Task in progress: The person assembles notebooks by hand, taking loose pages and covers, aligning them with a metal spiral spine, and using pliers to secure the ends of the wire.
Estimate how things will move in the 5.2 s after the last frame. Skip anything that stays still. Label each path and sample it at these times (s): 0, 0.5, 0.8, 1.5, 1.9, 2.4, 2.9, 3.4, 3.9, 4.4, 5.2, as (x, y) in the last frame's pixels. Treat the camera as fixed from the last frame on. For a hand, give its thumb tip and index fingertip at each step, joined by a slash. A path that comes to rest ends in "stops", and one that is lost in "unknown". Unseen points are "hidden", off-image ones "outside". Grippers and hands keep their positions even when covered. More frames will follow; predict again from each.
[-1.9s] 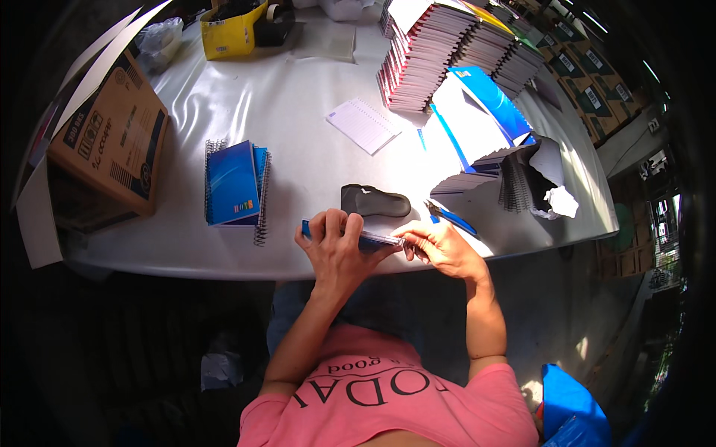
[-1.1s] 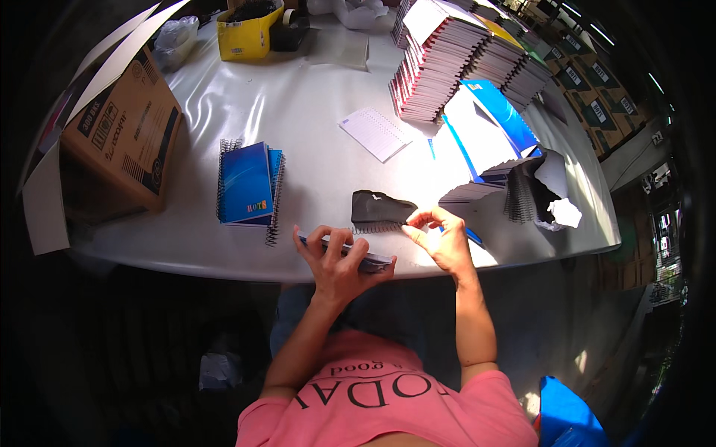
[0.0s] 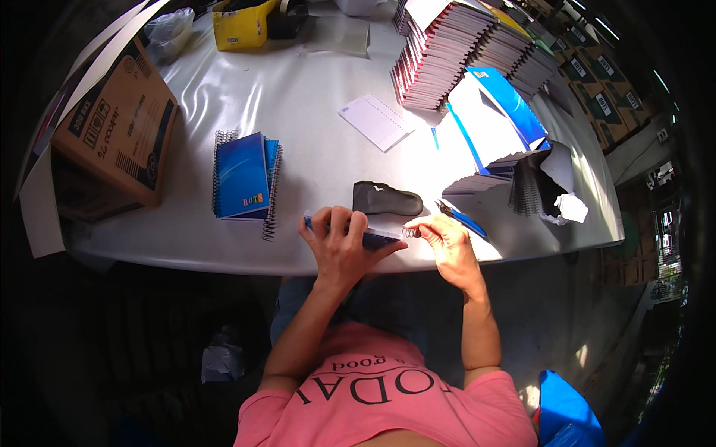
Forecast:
wire spiral coil: (412, 232) (410, 230) (436, 222) (401, 228) (424, 230) (409, 243) (420, 249) (428, 270) (429, 254) (423, 253) (412, 251)
black rubber shoe sole: (386, 200) (386, 200) (386, 200) (387, 209) (378, 199) (378, 199) (378, 199) (431, 197) (456, 252) (412, 258) (406, 235)
left hand: (401, 241)/(361, 229) (396, 237)/(363, 229) (394, 239)/(363, 228) (394, 242)/(364, 230) (394, 242)/(365, 233) (396, 245)/(365, 228) (388, 245)/(360, 225) (392, 256)/(357, 229) (393, 249)/(359, 223) (388, 248)/(360, 222) (377, 235)/(336, 200)
right hand: (421, 229)/(411, 226) (417, 227)/(408, 220) (445, 219)/(453, 180) (408, 235)/(411, 221) (426, 236)/(424, 220) (407, 242)/(401, 234) (413, 247)/(404, 238) (422, 218)/(416, 199) (428, 246)/(425, 239) (417, 228)/(408, 220) (398, 222)/(385, 210)

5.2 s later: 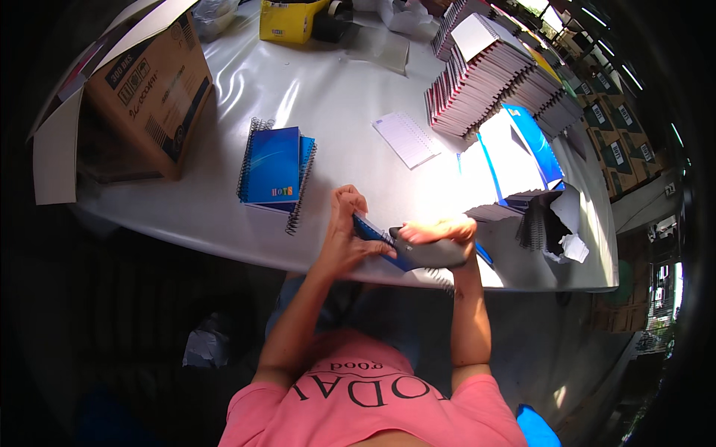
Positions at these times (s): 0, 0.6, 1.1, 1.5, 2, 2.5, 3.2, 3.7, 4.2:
small blue notebook: (383, 242) (392, 253) (382, 243) (382, 229) (382, 225) (371, 206) (371, 127) (273, 168) (273, 168)
wire spiral coil: (423, 268) (399, 249) (392, 228) (394, 218) (395, 216) (376, 182) (378, 151) (291, 183) (291, 183)
black rubber shoe sole: (428, 250) (388, 221) (364, 190) stops
blue-handled pliers: (481, 251) (481, 251) (461, 246) (442, 265) (403, 277) (444, 256) (468, 262) stops
left hand: (394, 247)/(360, 207) (394, 257)/(358, 202) (366, 221)/(336, 184) (371, 229)/(314, 187) (371, 233)/(326, 206) (328, 208)/(294, 181) (263, 185)/(249, 168) (236, 191)/(224, 173) (398, 141)/(378, 116)
right hand: (417, 238)/(408, 225) (398, 223)/(383, 207) (461, 253)/(471, 231) (430, 273)/(444, 239) (393, 285)/(390, 248) (434, 264)/(449, 241) (391, 62)/(368, 66) (351, 111)/(350, 86) (552, 130)/(574, 120)

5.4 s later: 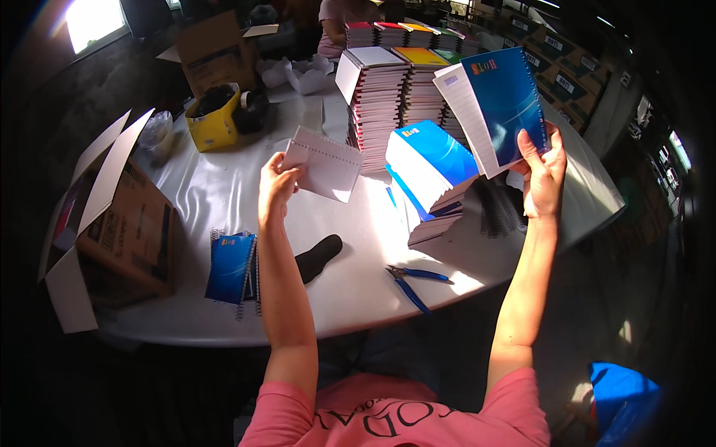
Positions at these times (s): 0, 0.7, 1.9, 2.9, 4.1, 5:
white punched paper sheet: (322, 164) (348, 295) (349, 311) hidden hidden hidden
small blue notebook: (500, 110) (381, 251) (360, 288) (352, 301) stops
left hand: (302, 171)/(298, 159) (326, 295)/(319, 292) (326, 286)/(290, 264) (343, 319)/(344, 289) (384, 304)/(353, 302) (380, 304)/(350, 296)
right hand: (522, 131)/(528, 122) (420, 251)/(418, 250) (380, 300)/(389, 275) (375, 308)/(375, 285) (510, 174)/(510, 159) (394, 299)/(388, 291)

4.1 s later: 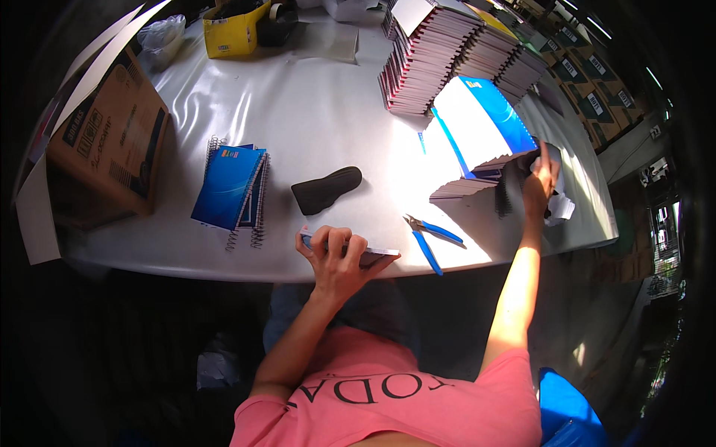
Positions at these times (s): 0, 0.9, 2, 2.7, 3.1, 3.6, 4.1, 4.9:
black rubber shoe sole: (326, 190) (326, 190) (326, 190) (428, 196) (428, 274) (434, 252) (392, 273) (381, 234)
wire spiral coil: hidden (408, 249) (400, 252) (419, 264) (396, 253) (429, 274) (407, 266) (371, 253)
left hand: (391, 255)/(361, 247) (386, 254)/(358, 240) (381, 257)/(356, 237) (381, 259)/(349, 247) (376, 254)/(347, 243) (378, 262)/(348, 249) (370, 260)/(344, 235) (368, 255)/(321, 211)
right hand: (539, 160)/(542, 146) (406, 252)/(404, 243) (406, 251)/(396, 239) (406, 206)/(401, 189) (444, 262)/(418, 259) (406, 258)/(401, 245) (402, 253)/(386, 246) (374, 231)/(354, 221)

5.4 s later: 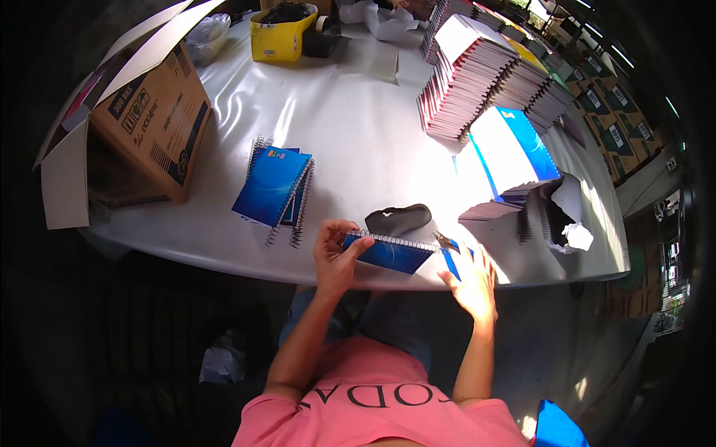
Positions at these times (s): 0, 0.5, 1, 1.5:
blue-handled pliers: (451, 253) (402, 261) (406, 275) (457, 254)
small blue notebook: (388, 254) (386, 233) (376, 232) (305, 187)
wire spiral coil: (395, 240) (393, 227) (381, 216) (288, 160)
left hand: (373, 240)/(353, 222) (373, 242)/(316, 207) (359, 236)/(302, 212) (267, 209)/(238, 184)
right hand: (450, 260)/(460, 235) (395, 282)/(398, 250) (405, 288)/(404, 259) (327, 180)/(349, 131)

